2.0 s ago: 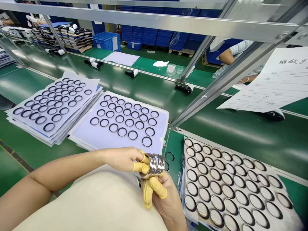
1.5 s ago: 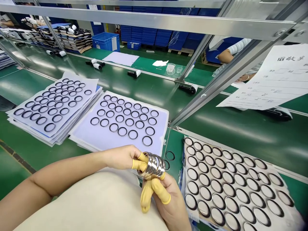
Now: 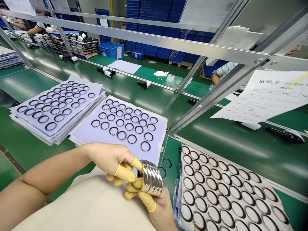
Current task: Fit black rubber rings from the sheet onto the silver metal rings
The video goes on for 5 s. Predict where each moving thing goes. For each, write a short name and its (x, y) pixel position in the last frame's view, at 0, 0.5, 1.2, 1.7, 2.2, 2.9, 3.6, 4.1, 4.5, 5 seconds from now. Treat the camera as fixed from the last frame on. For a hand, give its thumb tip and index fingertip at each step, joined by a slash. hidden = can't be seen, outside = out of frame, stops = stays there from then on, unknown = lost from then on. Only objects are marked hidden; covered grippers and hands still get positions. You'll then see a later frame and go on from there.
stack of shiny silver rings: (151, 178) (152, 177) (153, 180) (150, 179) (149, 181) (149, 174) (149, 171) (151, 172) (152, 170) (152, 177)
left hand: (134, 183)/(139, 188) (144, 186)/(136, 199) (146, 195)/(151, 207) (153, 177)/(143, 187) (151, 176)/(140, 184) (150, 179)/(146, 181) (148, 168)/(147, 177) (144, 164)/(144, 176) (141, 170)/(138, 176) (142, 204)/(156, 212)
right hand: (139, 193)/(131, 187) (134, 185)/(129, 193) outside/(140, 164) (149, 230)/(146, 162) (141, 213)/(141, 171) (162, 176)/(147, 172) (156, 186)/(142, 182) (144, 189)/(133, 179) (146, 185)/(131, 182) (141, 208)/(132, 166)

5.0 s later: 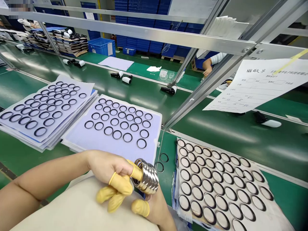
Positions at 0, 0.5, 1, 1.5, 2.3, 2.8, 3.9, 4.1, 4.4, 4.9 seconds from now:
stack of shiny silver rings: (146, 176) (152, 185) (146, 185) (147, 187) (150, 196) (161, 201) (168, 205) (175, 210) (181, 218) (136, 176)
left hand: (134, 208)/(150, 212) (142, 178)/(146, 196) (147, 183)/(139, 185) (138, 174)/(143, 187) (138, 212)/(146, 211) unknown
right hand: (135, 211)/(126, 167) (146, 217)/(140, 161) (130, 211)/(141, 163) (140, 210)/(129, 192) (134, 208)/(125, 205) outside/(134, 183) outside/(159, 184) outside/(157, 218) outside/(152, 217) (115, 207)/(120, 160)

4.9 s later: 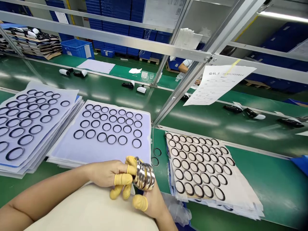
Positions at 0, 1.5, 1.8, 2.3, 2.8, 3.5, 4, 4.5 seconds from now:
stack of shiny silver rings: (144, 175) (84, 158) (84, 151) (96, 144) hidden hidden hidden hidden
single silver ring: hidden hidden (75, 146) (68, 146) stops
single silver ring: hidden hidden hidden hidden (109, 155) (126, 156) (125, 158) hidden
left hand: (134, 181)/(139, 192) (80, 158)/(80, 162) (66, 149)/(71, 149) (62, 153)/(71, 153) (77, 154)/(83, 152) (84, 155)/(90, 152) (80, 132)/(85, 130) (92, 109)/(93, 106)
right hand: (134, 209)/(125, 164) (76, 162)/(79, 166) (80, 152)/(83, 154) (93, 148)/(93, 146) (105, 155)/(104, 153) (125, 156)/(125, 158) (132, 151)/(132, 148) (140, 119)/(141, 117)

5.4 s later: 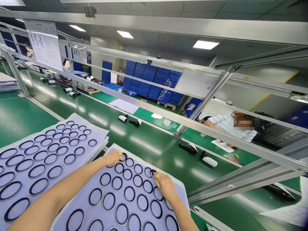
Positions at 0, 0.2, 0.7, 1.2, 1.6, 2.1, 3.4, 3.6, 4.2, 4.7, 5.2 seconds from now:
thicker stack of shiny silver rings: (153, 173) (151, 172) (148, 171) (143, 168) (140, 166) (152, 221) outside outside outside outside outside
right hand: (155, 181)/(156, 179) (151, 180)/(152, 177) (148, 178)/(149, 174) (144, 175)/(144, 171) (140, 168)/(140, 165) (158, 225)/(153, 219) outside outside outside outside outside

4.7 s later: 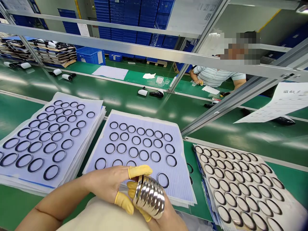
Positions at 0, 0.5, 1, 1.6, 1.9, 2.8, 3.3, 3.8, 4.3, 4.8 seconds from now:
thicker stack of shiny silver rings: (150, 196) (151, 208) (149, 201) (150, 209) (144, 209) (171, 223) (202, 224) outside (212, 221) (211, 222)
single silver ring: hidden hidden hidden hidden hidden hidden (240, 228) (194, 177) (208, 181) (208, 181)
left hand: (135, 219)/(153, 171) (133, 230)/(155, 177) (131, 218)/(145, 169) (113, 210)/(140, 205) (110, 225)/outside outside outside outside (193, 225)/outside (194, 221)/outside
right hand: (141, 203)/(132, 189) (140, 207)/(132, 208) (144, 206)/(131, 200) (143, 208)/(132, 212) (143, 210)/(132, 219) (166, 225)/outside outside/(216, 213) (195, 177)/(194, 179) outside/(206, 208) unknown

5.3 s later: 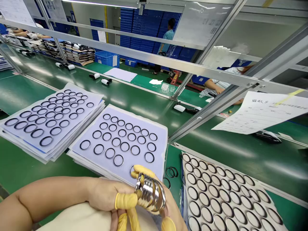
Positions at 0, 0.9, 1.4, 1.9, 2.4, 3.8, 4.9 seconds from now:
thicker stack of shiny silver rings: (150, 194) (148, 201) (144, 195) (144, 196) (144, 199) (146, 209) (153, 200)
left hand: (136, 196)/outside (147, 209)/(145, 211) (136, 186)/(145, 201) (138, 187)/(132, 201) (139, 190)/(136, 204) (141, 205)/(132, 211) (141, 189)/(151, 196)
right hand: outside/(137, 169) outside/(151, 178) (140, 221)/(130, 211) outside/(131, 230) outside outside outside

